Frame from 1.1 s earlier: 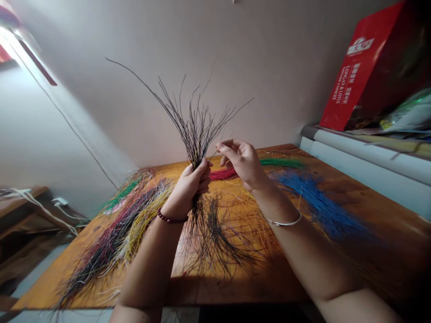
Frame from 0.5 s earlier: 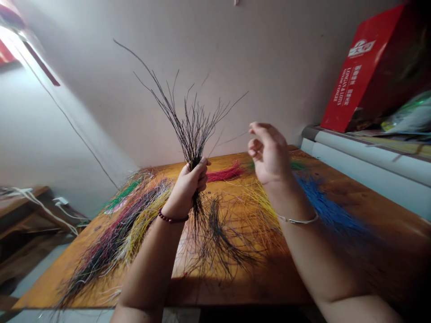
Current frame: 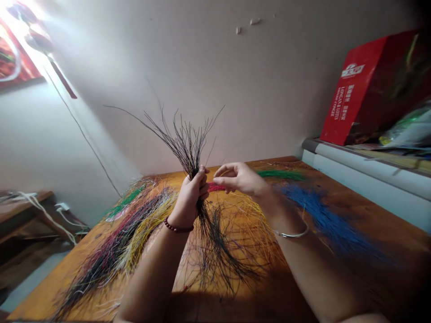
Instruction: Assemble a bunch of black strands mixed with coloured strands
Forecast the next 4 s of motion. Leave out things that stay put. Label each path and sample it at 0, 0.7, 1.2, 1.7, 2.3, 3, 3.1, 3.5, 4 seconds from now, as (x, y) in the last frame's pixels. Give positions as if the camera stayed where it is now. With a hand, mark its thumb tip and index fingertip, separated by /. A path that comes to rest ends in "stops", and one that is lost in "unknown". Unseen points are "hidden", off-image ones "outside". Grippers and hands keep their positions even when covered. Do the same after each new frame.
bunch of black strands: (193, 170) (203, 172) (204, 171) (205, 171) (204, 172) (204, 173) (206, 173) (200, 168) (191, 166)
single thin green strand: (211, 154) (220, 158) (254, 146) (244, 151) (256, 143) (237, 149) (239, 147) hidden hidden
left hand: (206, 166)/(207, 175) (217, 172)/(214, 183) (217, 172)/(216, 182) (218, 172)/(216, 182) (218, 173)/(216, 183) (218, 172)/(213, 185) (220, 173)/(215, 185) (214, 170)/(212, 179) (206, 167)/(203, 177)
right hand: (212, 181)/(215, 179) (215, 169)/(218, 173) (224, 158)/(223, 162) (232, 151)/(227, 156) (239, 147)/(233, 156) (218, 167)/(215, 173) (217, 169)/(215, 176) (263, 144)/(258, 148) (269, 171)/(270, 171)

